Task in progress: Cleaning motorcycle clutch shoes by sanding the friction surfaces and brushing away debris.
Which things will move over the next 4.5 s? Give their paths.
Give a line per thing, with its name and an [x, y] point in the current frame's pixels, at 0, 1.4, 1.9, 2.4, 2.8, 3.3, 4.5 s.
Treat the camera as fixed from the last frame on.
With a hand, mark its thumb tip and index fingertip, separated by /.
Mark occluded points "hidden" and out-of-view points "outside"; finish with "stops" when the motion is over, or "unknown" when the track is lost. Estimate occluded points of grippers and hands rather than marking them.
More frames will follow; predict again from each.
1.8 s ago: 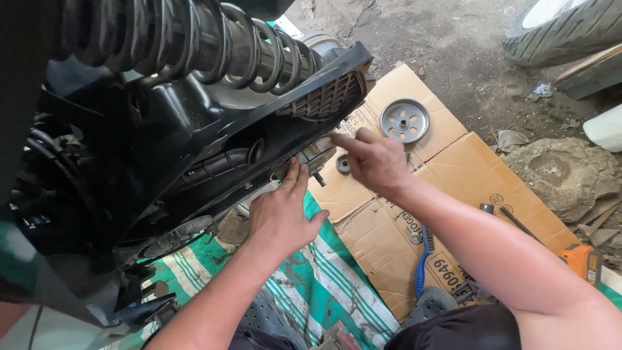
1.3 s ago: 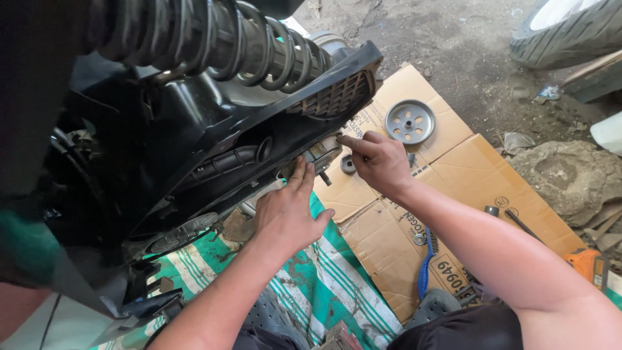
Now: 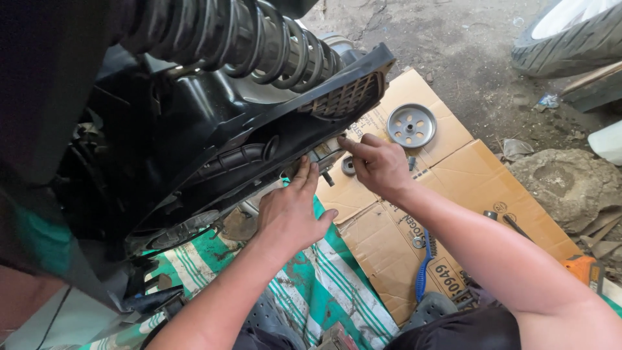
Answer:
small folded piece of sandpaper: [344, 140] [362, 135] [346, 143] [341, 145] [338, 144] [345, 139] [337, 141]
right hand: [358, 153]/[339, 145] [375, 147]/[354, 136] [357, 152]/[339, 145] [351, 158]/[335, 148] [349, 160]/[333, 147] [354, 157]/[335, 143] [352, 156]/[329, 143]

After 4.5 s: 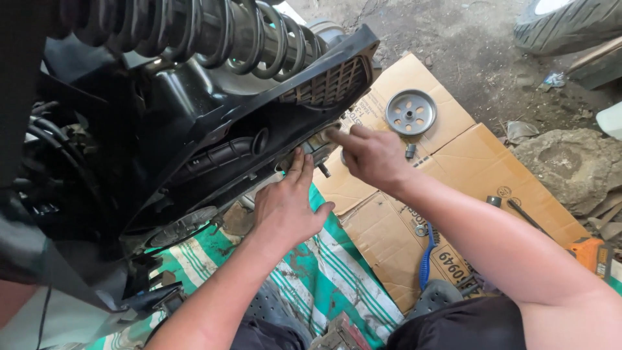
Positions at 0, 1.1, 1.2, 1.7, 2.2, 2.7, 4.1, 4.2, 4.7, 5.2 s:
small folded piece of sandpaper: [332, 131] [337, 133] [336, 135] [395, 128] [402, 147] [402, 148] [394, 147] [391, 147] [384, 143] [369, 135]
left hand: [328, 208]/[308, 158] [328, 209]/[308, 158] [328, 209]/[308, 158] [328, 201]/[306, 158] [326, 163]/[320, 185] [303, 143]/[310, 156] [304, 139]/[306, 151] [296, 143]/[310, 149] [285, 157]/[322, 148] [288, 161]/[319, 169]
right hand: [349, 146]/[324, 134] [349, 144]/[329, 137] [347, 145]/[329, 139] [400, 139]/[388, 126] [405, 157]/[401, 156] [407, 158]/[404, 159] [395, 153]/[388, 144] [393, 151]/[387, 145] [383, 148]/[376, 142] [368, 140]/[360, 130]

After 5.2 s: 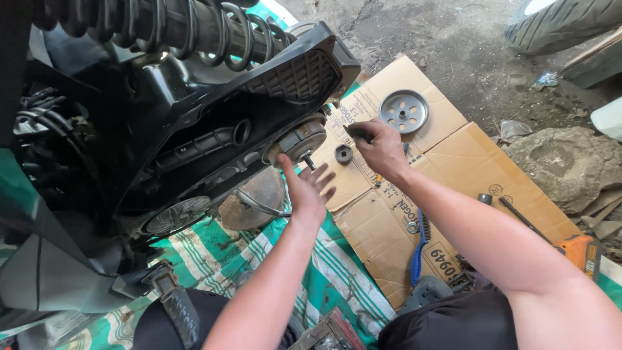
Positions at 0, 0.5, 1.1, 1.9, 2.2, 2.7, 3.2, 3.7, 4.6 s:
small folded piece of sandpaper: [357, 132] [343, 128] [329, 127] [337, 126] [343, 121] [313, 126] [351, 126] [331, 124] [348, 124]
left hand: [276, 155]/[311, 166] [303, 187]/[301, 147] [310, 201]/[299, 154] [311, 182]/[299, 143] [310, 188]/[300, 139] stops
right hand: [356, 138]/[349, 127] [340, 132]/[333, 123] [339, 135]/[326, 129] [342, 132]/[333, 120] [344, 126]/[340, 113] [324, 131]/[310, 131] [358, 132]/[344, 127] [340, 139]/[326, 124] [355, 130]/[344, 114]

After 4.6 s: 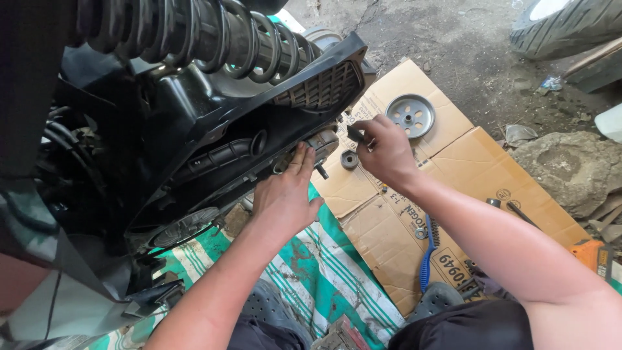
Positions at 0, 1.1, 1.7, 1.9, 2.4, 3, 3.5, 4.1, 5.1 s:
small folded piece of sandpaper: [357, 135] [332, 133] [328, 135] [339, 134] [327, 135] [324, 132] [338, 132] [345, 134] [352, 131]
right hand: [364, 140]/[353, 125] [344, 142]/[328, 137] [341, 145]/[324, 139] [351, 143]/[336, 137] [337, 139]/[321, 136] [337, 140]/[319, 137] [350, 142]/[334, 135] [354, 138]/[343, 139] [363, 137]/[348, 134]

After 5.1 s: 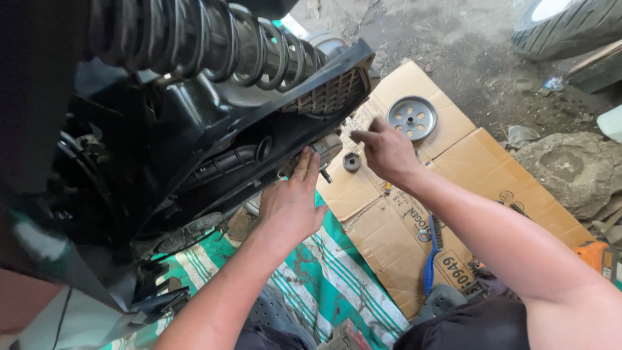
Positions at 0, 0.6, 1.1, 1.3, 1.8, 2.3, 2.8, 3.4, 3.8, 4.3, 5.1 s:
small folded piece of sandpaper: [356, 135] [341, 134] [358, 136] [347, 139] [334, 142] [337, 136] [333, 137] [349, 137] [337, 139] [335, 135] [339, 133]
right hand: [367, 141]/[352, 138] [351, 146]/[335, 136] [368, 145]/[354, 139] [361, 150]/[345, 142] [350, 153]/[331, 147] [350, 148]/[330, 141] [344, 148]/[325, 139] [357, 150]/[348, 148] [349, 154]/[334, 145] [342, 146]/[328, 144] [346, 150]/[330, 138]

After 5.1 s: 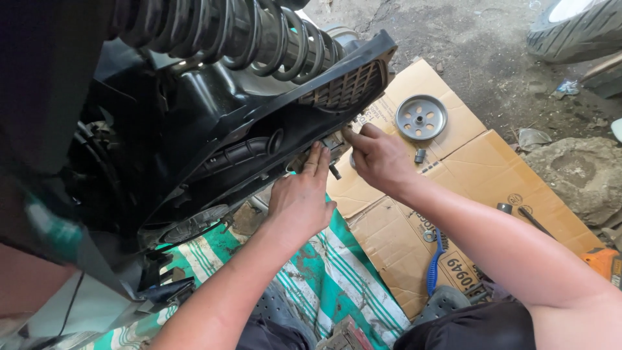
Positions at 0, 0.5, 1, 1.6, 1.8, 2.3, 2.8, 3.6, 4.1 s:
small folded piece of sandpaper: [350, 129] [350, 131] [341, 135] [374, 139] [360, 131] [352, 133] [366, 140] [350, 136] [358, 133]
right hand: [356, 147]/[340, 134] [359, 146]/[341, 138] [347, 144]/[330, 138] [383, 149]/[368, 141] [371, 145]/[355, 133] [358, 147]/[346, 140] [376, 147]/[364, 142] [360, 147]/[346, 142] [371, 145]/[355, 138]

